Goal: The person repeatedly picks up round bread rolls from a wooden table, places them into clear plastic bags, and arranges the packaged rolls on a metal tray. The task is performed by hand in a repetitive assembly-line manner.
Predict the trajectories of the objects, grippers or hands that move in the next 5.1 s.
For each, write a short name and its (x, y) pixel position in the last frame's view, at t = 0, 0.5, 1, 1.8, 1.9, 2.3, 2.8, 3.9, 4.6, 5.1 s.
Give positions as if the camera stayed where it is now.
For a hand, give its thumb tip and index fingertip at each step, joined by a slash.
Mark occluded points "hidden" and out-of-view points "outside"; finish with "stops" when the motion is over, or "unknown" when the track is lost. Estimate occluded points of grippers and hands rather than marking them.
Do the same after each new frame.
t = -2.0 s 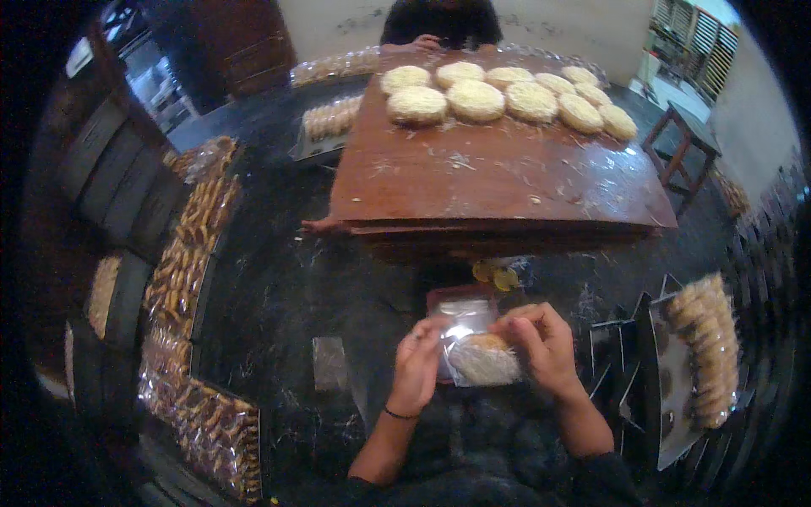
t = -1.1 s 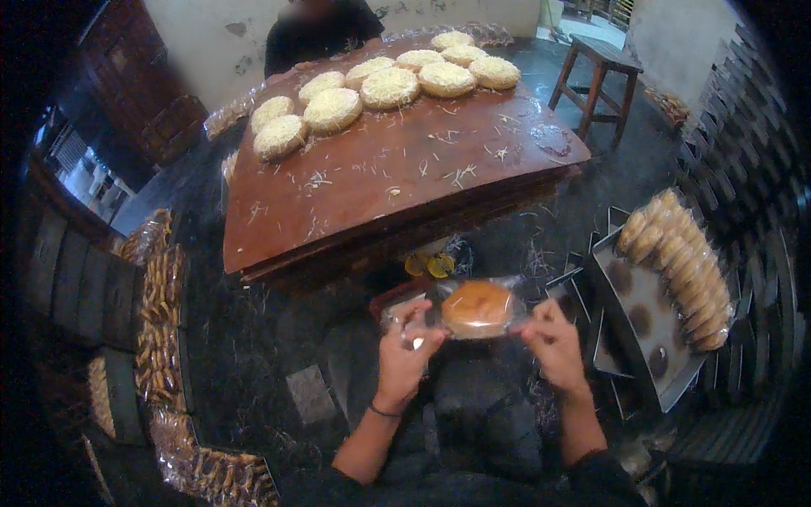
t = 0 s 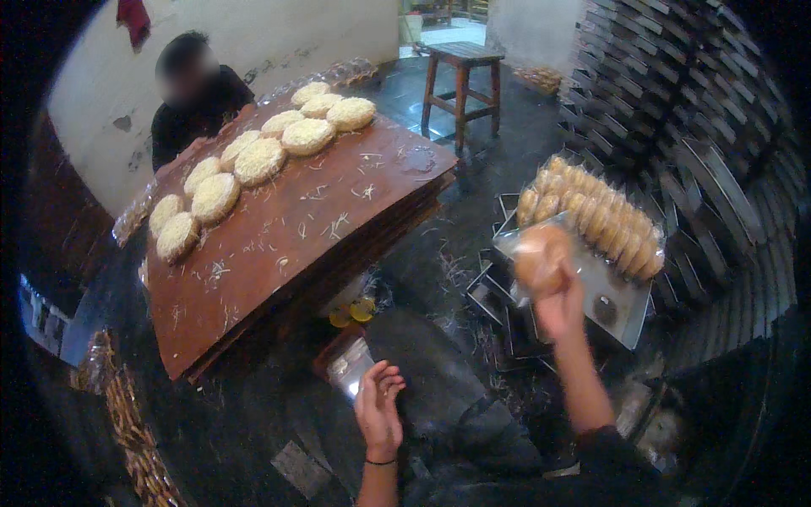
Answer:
cheese-topped roll in clear bag: (542, 256) (550, 219) (558, 213) (552, 221) stops
round cheese-topped bread roll: (351, 114) (351, 114) (351, 114) (351, 114) (351, 114) (351, 114) (351, 114) (351, 114) (369, 164) (346, 390)
clear plastic bag: hidden hidden hidden hidden hidden hidden (367, 402) (274, 441) (319, 387) (317, 396)
left hand: (365, 379)/(382, 363) (352, 390)/(356, 381) (348, 399)/(349, 392) (373, 419)/(372, 412) (371, 417)/(371, 410) (375, 411)/(374, 405) (297, 392)/(315, 359) (249, 462)/(249, 442) (287, 395)/(305, 397) (282, 402)/(288, 380)
right hand: (564, 262)/(552, 247) (544, 216)/(569, 213) (552, 213)/(581, 209) (373, 389)/(363, 374) (370, 386)/(363, 374) (368, 379)/(363, 377) (409, 419)/(365, 421) (371, 129)/(398, 79) (378, 175)/(394, 100) (370, 407)/(317, 299)

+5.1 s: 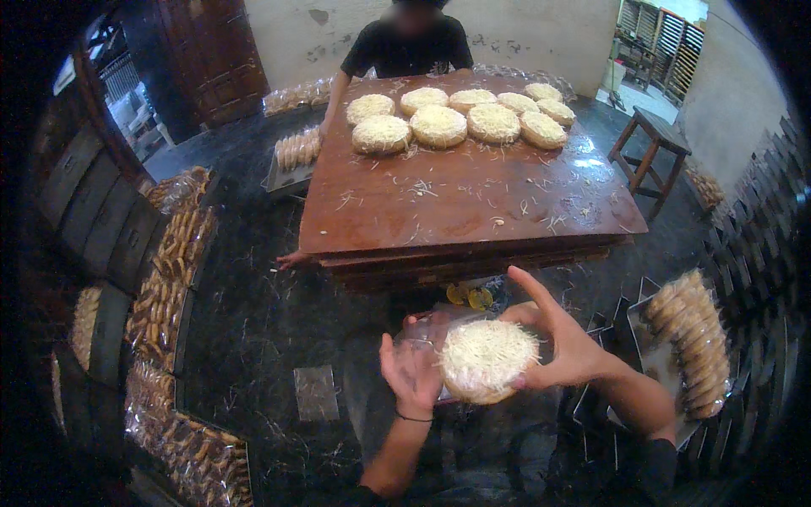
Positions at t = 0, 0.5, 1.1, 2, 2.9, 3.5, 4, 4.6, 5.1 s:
round cheese-topped bread roll: (488, 360) (420, 334) (405, 329) (410, 329) (519, 400) (527, 350) (515, 378) (695, 351) (678, 335)
clear plastic bag: (424, 349) (424, 333) (410, 333) (421, 344) (523, 389) (529, 350) (515, 379) (695, 351) (678, 335)
left hand: (385, 335)/(408, 319) (362, 344)/(395, 318) (364, 342)/(393, 324) (369, 327)/(414, 309) (499, 361)/(498, 352) (495, 372)/(494, 379) (478, 369)/(482, 370) (465, 359)/(475, 353) (445, 368)/(451, 362)
right hand: (515, 385)/(517, 270) (444, 362)/(483, 281) (418, 334)/(417, 324) (488, 358)/(484, 372) (557, 364)/(559, 356) (553, 381)/(550, 379) (545, 385)/(540, 379) (694, 343)/(701, 345) (675, 321)/(689, 339)

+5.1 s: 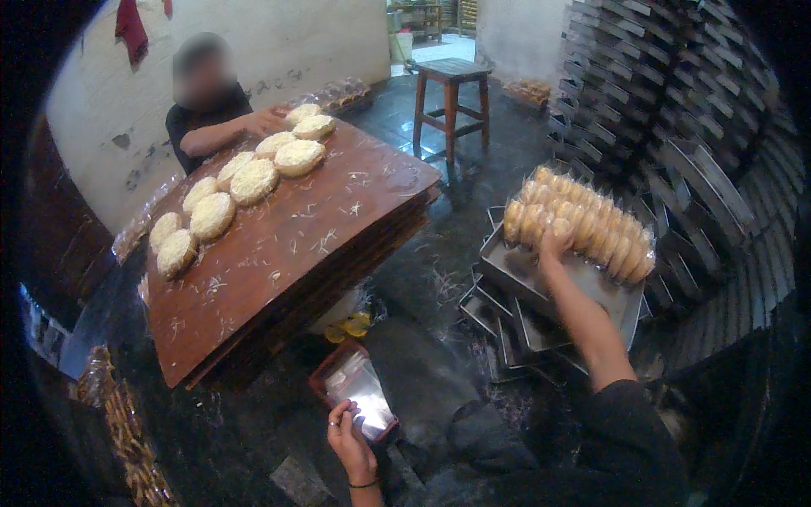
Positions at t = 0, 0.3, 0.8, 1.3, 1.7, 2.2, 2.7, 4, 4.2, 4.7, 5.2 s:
round cheese-topped bread roll: (299, 157) (299, 157) (299, 157) (299, 157) (299, 157) (299, 157) (299, 157) (318, 398) (310, 397) (298, 411) (295, 395)
clear plastic bag: hidden hidden hidden hidden (351, 416) (324, 409) (281, 439) (302, 416) (298, 409) (307, 406) (293, 405)
left hand: (342, 410)/(345, 402) (350, 423)/(349, 415) (371, 444)/(368, 439) (373, 429)/(373, 422) (295, 401)/(316, 374) (320, 483)/(293, 391) (253, 449)/(258, 432) (274, 429)/(275, 403) (268, 439)/(273, 407) (272, 448)/(279, 408) (268, 423)/(286, 383)
right hand: (546, 224)/(574, 227) (491, 242)/(513, 214) (365, 406)/(354, 386) (364, 394)/(363, 393) (408, 434)/(374, 438) (354, 442)/(320, 402) (317, 181)/(337, 138) (351, 410)/(315, 309) (340, 413)/(308, 324) (305, 379)/(305, 374) (352, 449)/(331, 439)

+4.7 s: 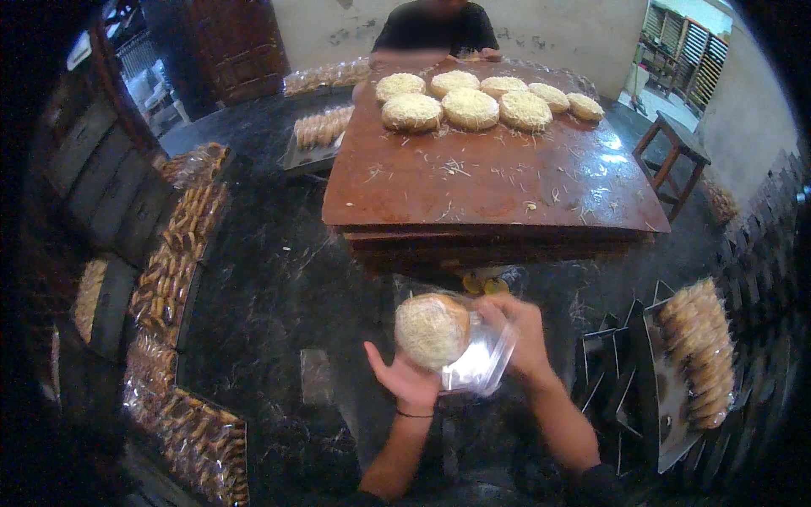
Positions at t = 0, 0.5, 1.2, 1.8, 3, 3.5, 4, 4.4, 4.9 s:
round cheese-topped bread roll: (432, 330) (447, 316) (451, 332) (536, 394) (529, 365) (619, 369) (688, 363) (694, 357) (690, 355)
clear plastic bag: (446, 332) (446, 325) (459, 346) (537, 384) (529, 367) (615, 367) (687, 363) (694, 357) (690, 355)
left hand: (369, 342)/(405, 313) (402, 323)/(445, 299) (402, 318)/(456, 306) (506, 357)/(503, 343) (489, 360)/(489, 370) (528, 365)/(537, 361) (425, 340)/(430, 334) (424, 351)/(427, 344) (451, 386)/(451, 380)
right hand: (479, 310)/(475, 305) (467, 400)/(460, 380) (505, 363)/(505, 345) (573, 359)/(568, 361) (552, 382)/(547, 386) (630, 381)/(619, 359) (685, 352)/(697, 366) (687, 347)/(705, 368) (446, 339)/(455, 326)

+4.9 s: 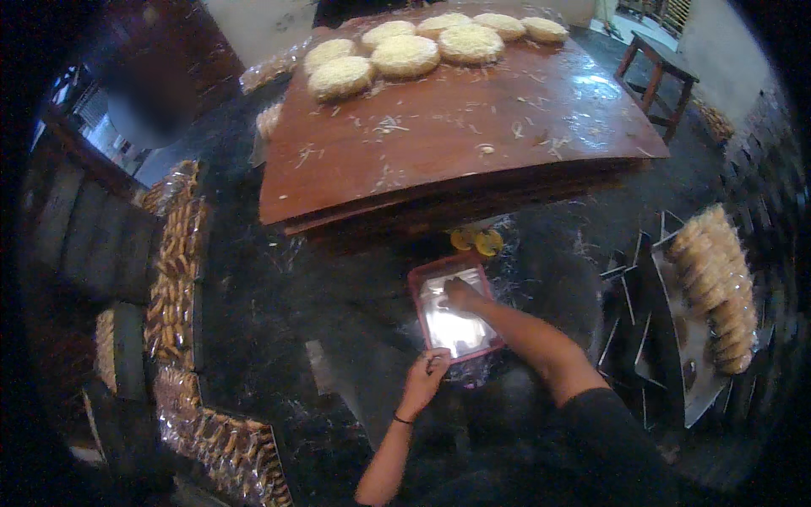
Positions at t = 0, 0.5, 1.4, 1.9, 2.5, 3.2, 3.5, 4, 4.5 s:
round cheese-topped bread roll: (470, 44) (470, 44) (470, 44) (470, 44) (470, 44) (541, 167) (493, 336) (429, 313) (411, 319)
clear plastic bag: hidden hidden (466, 362) (450, 365) (353, 364) (419, 312) (426, 314) (429, 314) (420, 319)
left hand: (447, 359)/(447, 353) (440, 363)/(440, 356) (409, 327)/(428, 274) (429, 397)/(428, 321) (308, 367)/(334, 349) (375, 317)/(395, 302) (373, 315)/(398, 294) (360, 326)/(399, 295) (355, 331)/(397, 301)
right hand: (439, 306)/(446, 290) (445, 328)/(439, 300) (485, 401)/(459, 384) (452, 403)/(432, 355) (461, 74)/(508, 23) (580, 203)/(598, 94) (546, 369)/(538, 217) (441, 357)/(478, 251) (446, 295)/(441, 293)

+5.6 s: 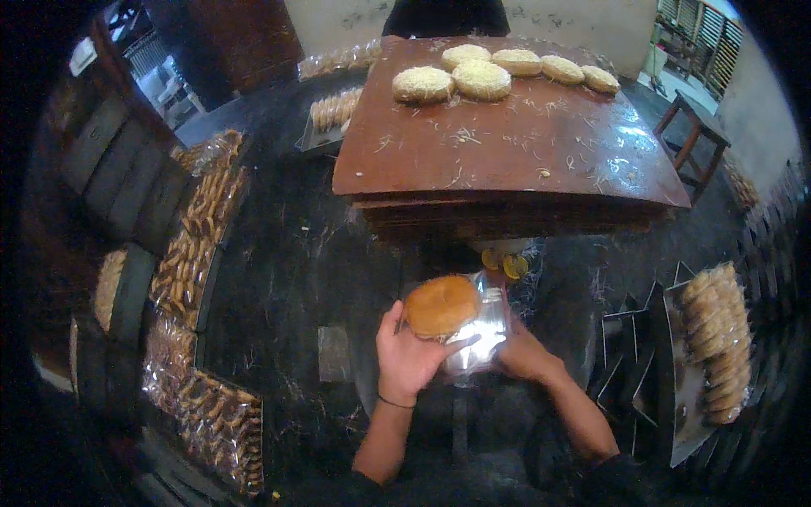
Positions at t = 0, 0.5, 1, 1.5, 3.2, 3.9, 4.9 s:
round cheese-topped bread roll: hidden (507, 335) (546, 345) (545, 384) (722, 383) (713, 354) (713, 354)
clear plastic bag: (454, 322) (498, 331) (546, 342) (548, 375) (722, 383) (713, 354) (713, 354)
right hand: (494, 356)/(496, 345) (534, 302)/(529, 303) (592, 340)/(592, 341) (584, 349)/(578, 351) (721, 372)/(728, 379) (699, 331)/(715, 324) (459, 326)/(461, 315)

